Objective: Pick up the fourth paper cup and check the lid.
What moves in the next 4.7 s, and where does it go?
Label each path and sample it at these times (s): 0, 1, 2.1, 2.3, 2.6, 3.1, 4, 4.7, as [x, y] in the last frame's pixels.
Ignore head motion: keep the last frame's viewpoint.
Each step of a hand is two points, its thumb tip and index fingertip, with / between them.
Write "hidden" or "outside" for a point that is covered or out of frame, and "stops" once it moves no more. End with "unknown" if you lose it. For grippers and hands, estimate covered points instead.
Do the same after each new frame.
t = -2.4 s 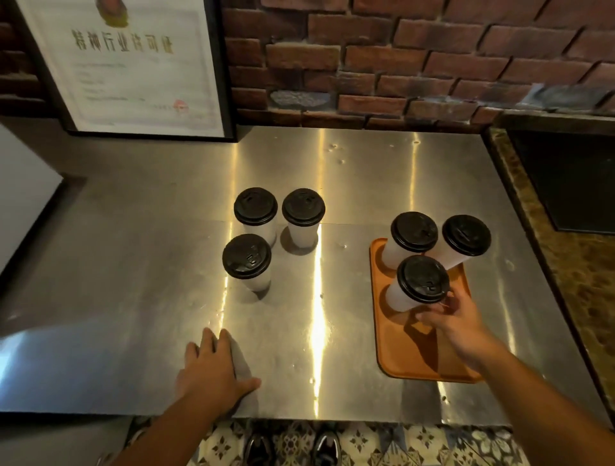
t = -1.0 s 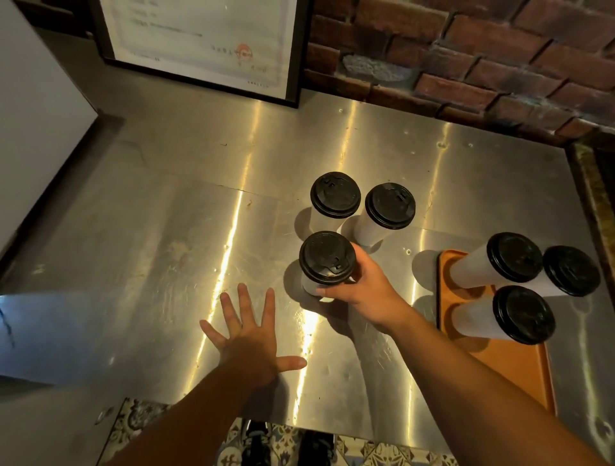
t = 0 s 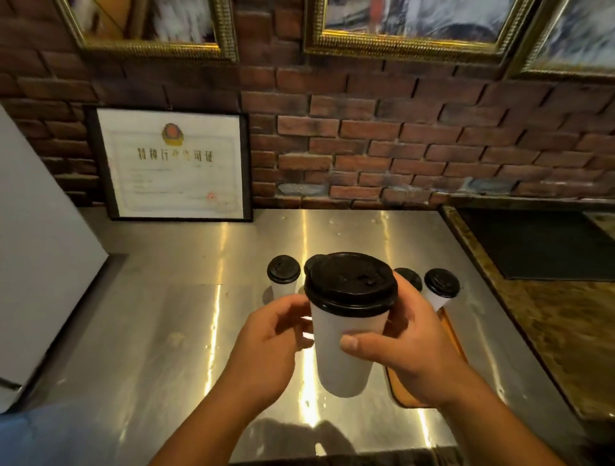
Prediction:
white paper cup with black lid: [348, 322] [362, 315] [355, 302] [359, 305] [359, 307] [359, 314] [367, 307] [358, 281]
left hand: [299, 316]/[323, 297] [424, 422]/[362, 307] [389, 377]/[349, 296] [399, 385]/[357, 297] [397, 392]/[354, 302] [401, 400]/[347, 310] [418, 407]/[363, 300] [410, 368]/[345, 265]
right hand: [342, 334]/[348, 273] [364, 412]/[384, 280] [342, 377]/[376, 281] [354, 394]/[391, 281] [346, 377]/[384, 290] [353, 402]/[378, 296] [342, 382]/[390, 283] [354, 348]/[381, 257]

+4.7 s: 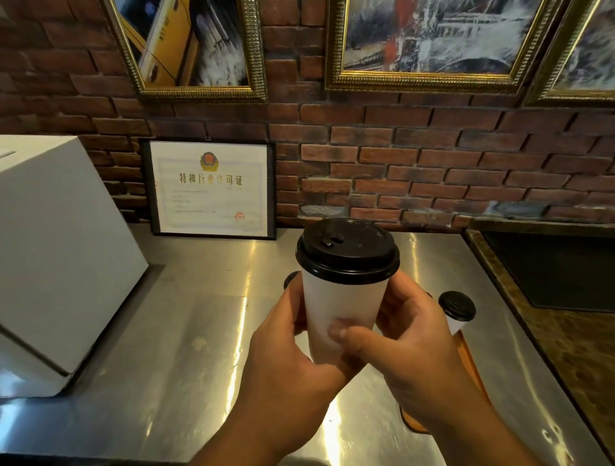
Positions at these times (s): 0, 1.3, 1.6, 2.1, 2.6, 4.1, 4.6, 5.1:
white paper cup with black lid: [344, 288] [333, 282] [335, 291] [334, 309] [323, 312] [325, 307] [321, 304] [324, 302]
left hand: [375, 360]/[327, 273] [365, 349]/[316, 266] [369, 361]/[318, 278] [365, 377]/[316, 293] [359, 384]/[304, 299] [357, 386]/[312, 300] [351, 377]/[309, 295] [359, 370]/[305, 285]
right hand: [327, 338]/[353, 265] [314, 325]/[342, 257] [313, 334]/[351, 263] [310, 354]/[349, 284] [301, 363]/[342, 289] [288, 378]/[340, 295] [294, 368]/[333, 288] [302, 356]/[330, 282]

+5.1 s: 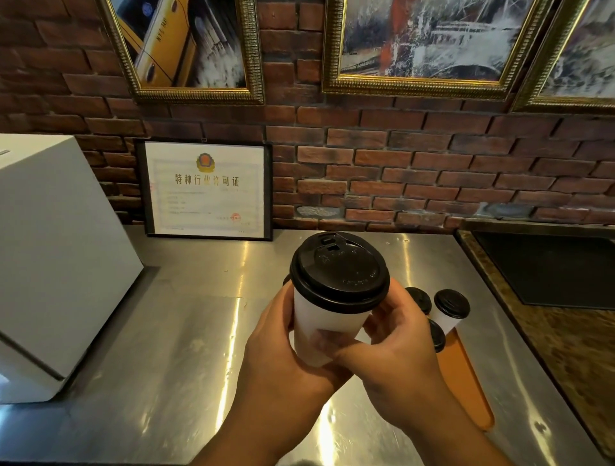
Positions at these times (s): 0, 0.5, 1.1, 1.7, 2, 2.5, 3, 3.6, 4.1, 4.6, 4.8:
white paper cup with black lid: [334, 297] [334, 293] [337, 290] [338, 289] [339, 285] [340, 283] [341, 282] [337, 282] stops
left hand: [371, 361]/[318, 280] [358, 342]/[322, 280] [369, 343]/[318, 272] [367, 354]/[323, 278] [369, 352]/[324, 274] [375, 349]/[328, 270] [374, 345]/[327, 269] [369, 343]/[322, 273] [368, 351]/[320, 271] [365, 342]/[320, 271] [370, 346]/[320, 270]
right hand: [312, 351]/[339, 278] [311, 344]/[340, 270] [318, 334]/[343, 265] [320, 326]/[348, 262] [319, 323]/[347, 260] [324, 313]/[348, 257] [330, 306]/[349, 255] [321, 318]/[346, 257] [318, 328]/[344, 260] [316, 324]/[344, 256] [320, 317]/[344, 254]

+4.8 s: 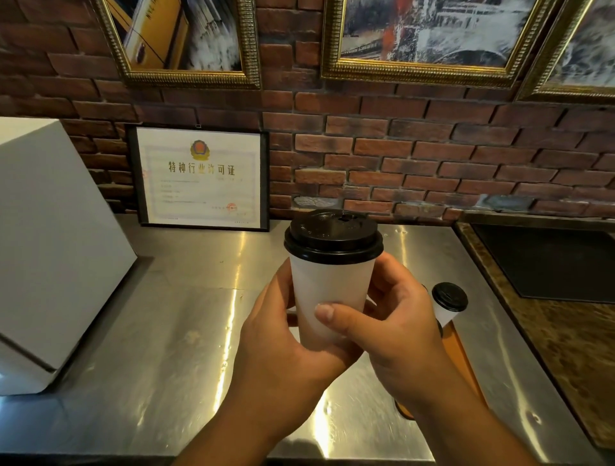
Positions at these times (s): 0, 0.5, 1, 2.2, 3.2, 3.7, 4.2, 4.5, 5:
white paper cup with black lid: [331, 277] [329, 275] [327, 276] [329, 281] [328, 283] [332, 285] [338, 286] [343, 288] [347, 288]
left hand: [370, 346]/[318, 266] [369, 347]/[313, 260] [364, 345]/[310, 259] [355, 345]/[312, 263] [353, 335]/[312, 262] [350, 353]/[334, 281] [356, 359]/[345, 282] [367, 344]/[330, 271] [383, 358]/[328, 266]
right hand: [317, 316]/[343, 248] [313, 302]/[344, 247] [318, 308]/[344, 245] [307, 337]/[342, 251] [309, 342]/[341, 254] [307, 335]/[342, 251] [318, 331]/[347, 250] [316, 328]/[352, 251] [329, 314]/[360, 246]

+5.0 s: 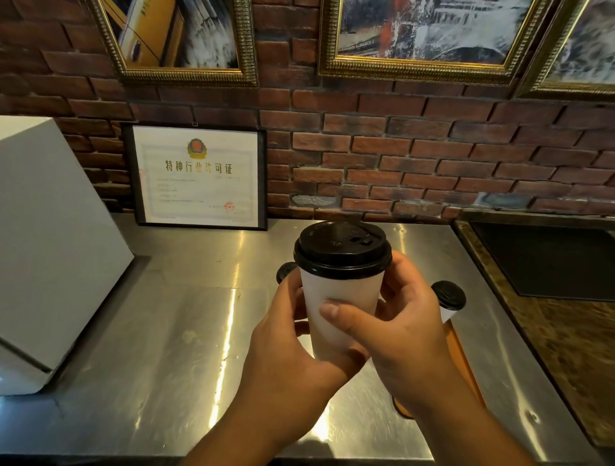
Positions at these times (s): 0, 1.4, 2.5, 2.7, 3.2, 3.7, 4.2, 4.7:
white paper cup with black lid: [341, 287] [342, 293] [349, 302] [361, 303] [372, 310] [375, 321] [363, 305] [374, 307]
left hand: [377, 358]/[322, 265] [367, 342]/[325, 268] [384, 363]/[332, 270] [393, 362]/[340, 273] [401, 368]/[356, 279] [405, 375]/[363, 290] [395, 359]/[344, 275] [404, 359]/[353, 279]
right hand: [322, 313]/[354, 245] [328, 334]/[365, 256] unknown

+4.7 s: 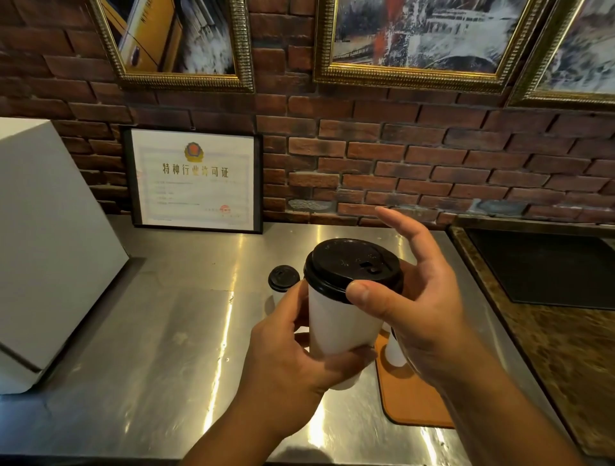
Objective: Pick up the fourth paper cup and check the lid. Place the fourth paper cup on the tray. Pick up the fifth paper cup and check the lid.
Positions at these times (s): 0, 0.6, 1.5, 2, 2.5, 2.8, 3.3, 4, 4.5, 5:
white paper cup with black lid: [350, 307] [367, 295] [444, 312] [479, 338] [455, 338] [449, 338] stops
left hand: [374, 358]/[329, 279] [392, 351]/[347, 276] [407, 366]/[377, 311] [331, 395]/[305, 359] [334, 422]/[290, 365] [333, 422]/[291, 362] [332, 419]/[293, 365] [288, 385]/[250, 342] [289, 378]/[247, 341] [286, 362]/[248, 339]
right hand: [348, 289]/[382, 207] [358, 331]/[367, 269] [436, 349]/[440, 288] [475, 368]/[477, 325] [450, 355]/[452, 328] [444, 356]/[444, 328] [459, 381]/[467, 373] [335, 323]/[345, 311] [314, 298]/[325, 276] [314, 300]/[321, 278]

